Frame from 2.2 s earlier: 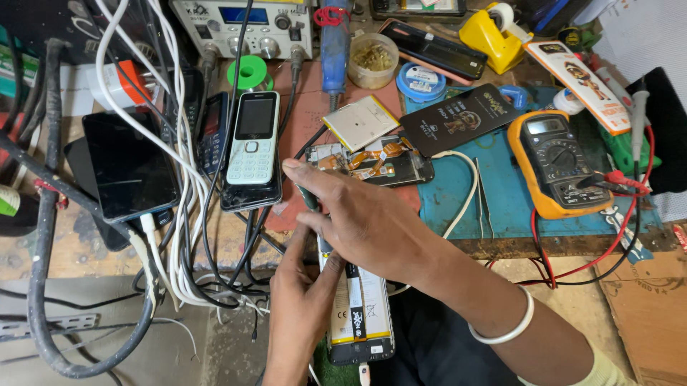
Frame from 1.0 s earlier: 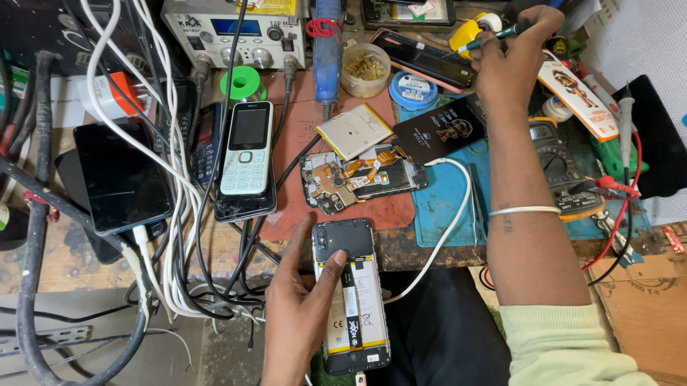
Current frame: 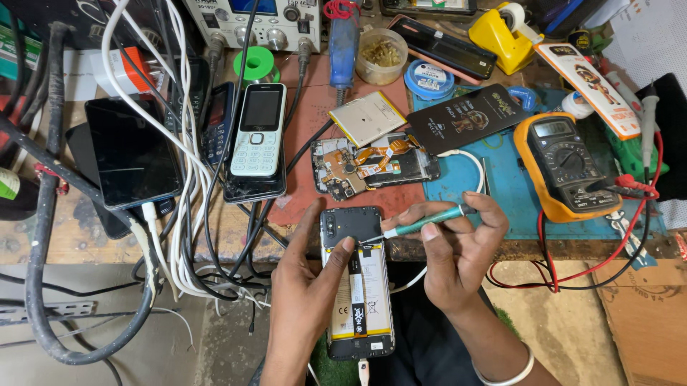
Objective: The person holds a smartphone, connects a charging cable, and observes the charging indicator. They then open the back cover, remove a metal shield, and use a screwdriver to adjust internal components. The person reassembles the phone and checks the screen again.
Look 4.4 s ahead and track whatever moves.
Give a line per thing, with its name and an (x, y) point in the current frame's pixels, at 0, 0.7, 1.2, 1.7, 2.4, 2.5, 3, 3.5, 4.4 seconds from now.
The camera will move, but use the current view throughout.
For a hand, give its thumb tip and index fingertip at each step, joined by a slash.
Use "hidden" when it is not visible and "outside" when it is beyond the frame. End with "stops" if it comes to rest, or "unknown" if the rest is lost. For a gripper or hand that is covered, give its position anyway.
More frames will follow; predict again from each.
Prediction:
green precision screwdriver: (421, 224) (417, 224) (422, 223) (419, 226) (415, 225) (415, 226) (368, 230) (364, 235) (554, 37)
left hand: (351, 238)/(318, 195) (355, 239)/(318, 193) (359, 241)/(315, 197) (357, 244)/(315, 195) (354, 238)/(318, 191) (352, 242)/(316, 195) (343, 252)/(312, 204) (344, 253)/(312, 204) (349, 253)/(315, 205)
right hand: (431, 227)/(464, 194) (425, 228)/(456, 194) (430, 228)/(467, 198) (427, 230)/(466, 201) (421, 229)/(457, 200) (415, 233)/(452, 206) (362, 251)/(384, 210) (364, 246)/(379, 208) (542, 49)/(621, 10)

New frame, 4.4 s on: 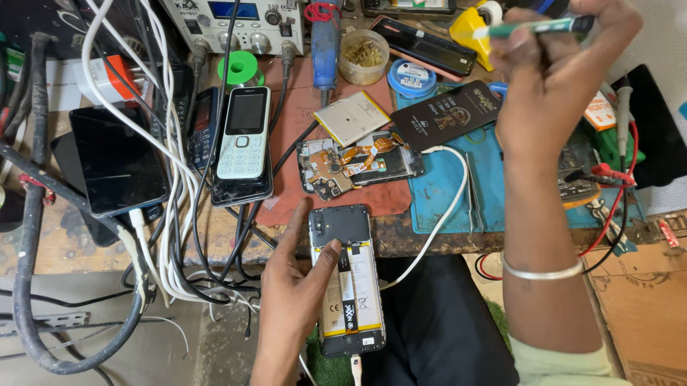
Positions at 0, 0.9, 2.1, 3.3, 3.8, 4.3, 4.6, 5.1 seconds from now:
green precision screwdriver: (521, 29) (489, 28) (421, 218) (384, 233) (383, 219) (370, 223) (343, 252) (548, 1)
right hand: (510, 40)/(580, 1) (491, 26)/(512, 13) (431, 216)/(459, 186) (374, 240)/(399, 219) (369, 238)/(390, 201) (366, 238)/(387, 210) (350, 270)/(341, 254) (559, 6)/outside

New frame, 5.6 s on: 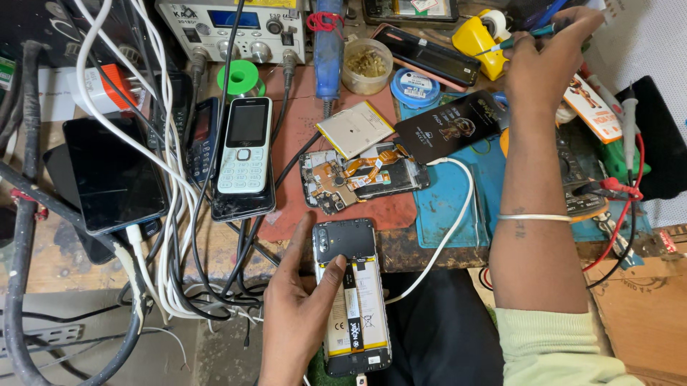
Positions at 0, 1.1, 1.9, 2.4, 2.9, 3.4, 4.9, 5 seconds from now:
green precision screwdriver: (526, 38) (393, 209) (369, 233) (312, 261) hidden hidden (483, 30) (483, 30)
opened smartphone with exposed battery: (352, 297) (352, 301) (349, 302) (351, 312) (351, 314) (355, 317) (352, 291) (351, 294)
left hand: (341, 262)/(306, 211) (341, 267)/(308, 218) (338, 267)/(307, 220) (334, 278)/(306, 229) (333, 279)/(305, 228) (336, 283)/(311, 236) (342, 258)/(306, 206) (341, 261)/(305, 211)
right hand: (527, 38)/(560, 20) (401, 212)/(439, 163) (371, 243)/(402, 198) (313, 279)/(308, 241) (313, 283)/(304, 249) (316, 281)/(311, 244) (496, 24)/(524, 4) (492, 25)/(519, 8)

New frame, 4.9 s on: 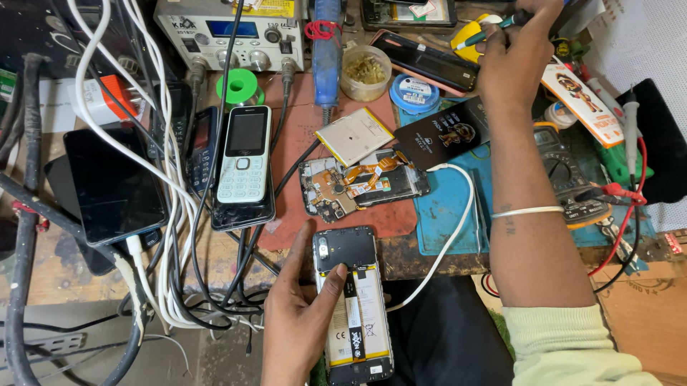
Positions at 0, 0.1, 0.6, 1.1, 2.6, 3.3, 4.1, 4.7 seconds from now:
green precision screwdriver: (483, 35) (483, 36) (495, 32) (420, 181) (356, 239) (375, 224) (363, 228) (336, 237)
opened smartphone with exposed battery: (353, 305) (353, 307) (353, 312) (351, 312) (347, 314) (340, 314) stops
left hand: (343, 271)/(305, 218) (341, 274)/(305, 222) (340, 278)/(304, 226) (339, 277)/(304, 228) (335, 277)/(313, 230) (329, 281)/(309, 233) stops
right hand: (495, 30)/(524, 10) (491, 30)/(519, 13) (505, 30)/(529, 7) (441, 166)/(467, 119) (346, 249)/(406, 212) (351, 242)/(431, 199) (345, 245)/(403, 204) (332, 246)/(360, 213)

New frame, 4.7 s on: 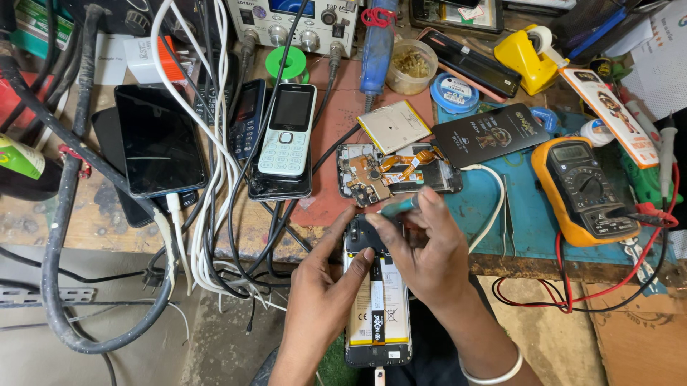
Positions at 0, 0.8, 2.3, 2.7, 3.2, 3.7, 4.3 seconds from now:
green precision screwdriver: (395, 208) (401, 196) (570, 50) (599, 39) (569, 54) (569, 52) (427, 213)
left hand: (371, 256)/(351, 209) (383, 268)/(354, 211) (388, 265)/(355, 205) stops
right hand: (383, 219)/(430, 183) (381, 210)/(419, 171) (565, 64)/(604, 29) (587, 47)/(613, 35) (564, 58)/(592, 47) (563, 57)/(592, 47) (434, 214)/(483, 173)

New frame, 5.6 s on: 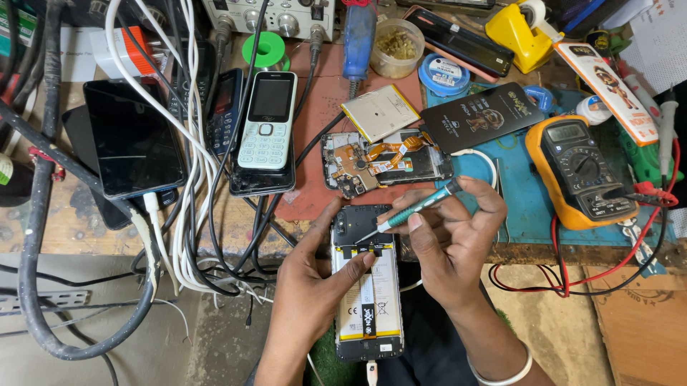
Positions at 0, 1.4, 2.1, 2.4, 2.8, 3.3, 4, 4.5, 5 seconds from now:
green precision screwdriver: (410, 211) (356, 241) (361, 233) (375, 224) (384, 229) (563, 42) (508, 58) (534, 45) (552, 35)
black phone back cover: (460, 40) (460, 40) (460, 40) (460, 40) (460, 40) (460, 40) (459, 37) (491, 4) outside
right hand: (416, 219)/(461, 182) (347, 255)/(369, 220) (342, 250)/(372, 203) (358, 251)/(389, 191) (358, 247)/(405, 203) (538, 64)/(550, 40) (497, 67)/(512, 62) (529, 60)/(539, 43) (546, 52)/(553, 34)

